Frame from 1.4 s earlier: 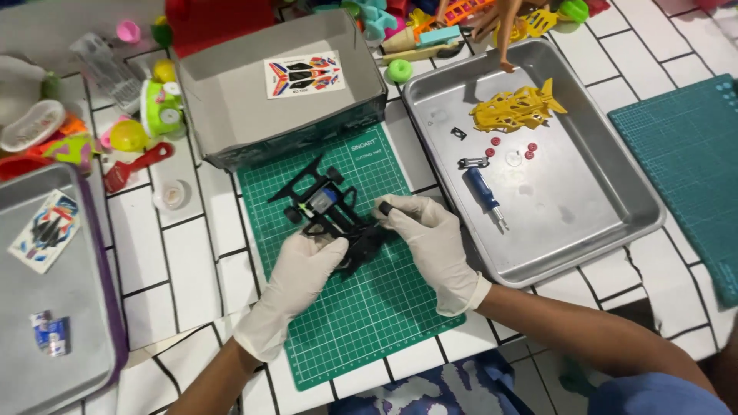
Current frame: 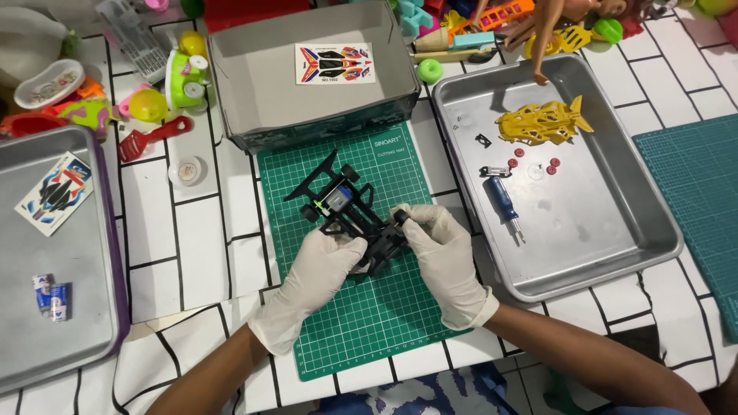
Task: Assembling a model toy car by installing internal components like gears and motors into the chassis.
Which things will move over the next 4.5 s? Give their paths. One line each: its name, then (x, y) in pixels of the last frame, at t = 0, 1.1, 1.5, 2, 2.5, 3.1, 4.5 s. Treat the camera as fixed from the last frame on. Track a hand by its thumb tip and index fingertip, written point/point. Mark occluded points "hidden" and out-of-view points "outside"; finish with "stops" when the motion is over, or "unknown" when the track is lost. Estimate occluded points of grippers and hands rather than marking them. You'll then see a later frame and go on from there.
black toy car chassis: (355, 217) (348, 221) (346, 221) (352, 220) (342, 237) (366, 231) (368, 231)
yellow toy car body shell: (542, 122) (542, 122) (542, 122) (542, 122) (542, 122) (542, 122) (568, 125)
small black wheel: (400, 217) (392, 209) (390, 212) (397, 228) (353, 271) (346, 266) (346, 252)
left hand: (366, 245)/(371, 231) (374, 240)/(359, 222) (360, 245)/(355, 220) (370, 235)/(365, 237) (365, 237)/(330, 232) (362, 278)/(340, 195) (345, 261)/(331, 184)
right hand: (405, 220)/(406, 214) (364, 249)/(395, 188) (362, 252)/(393, 189) (351, 287)/(407, 179) (536, 193)/(534, 165) (523, 173)/(518, 158) (587, 155)/(606, 98)

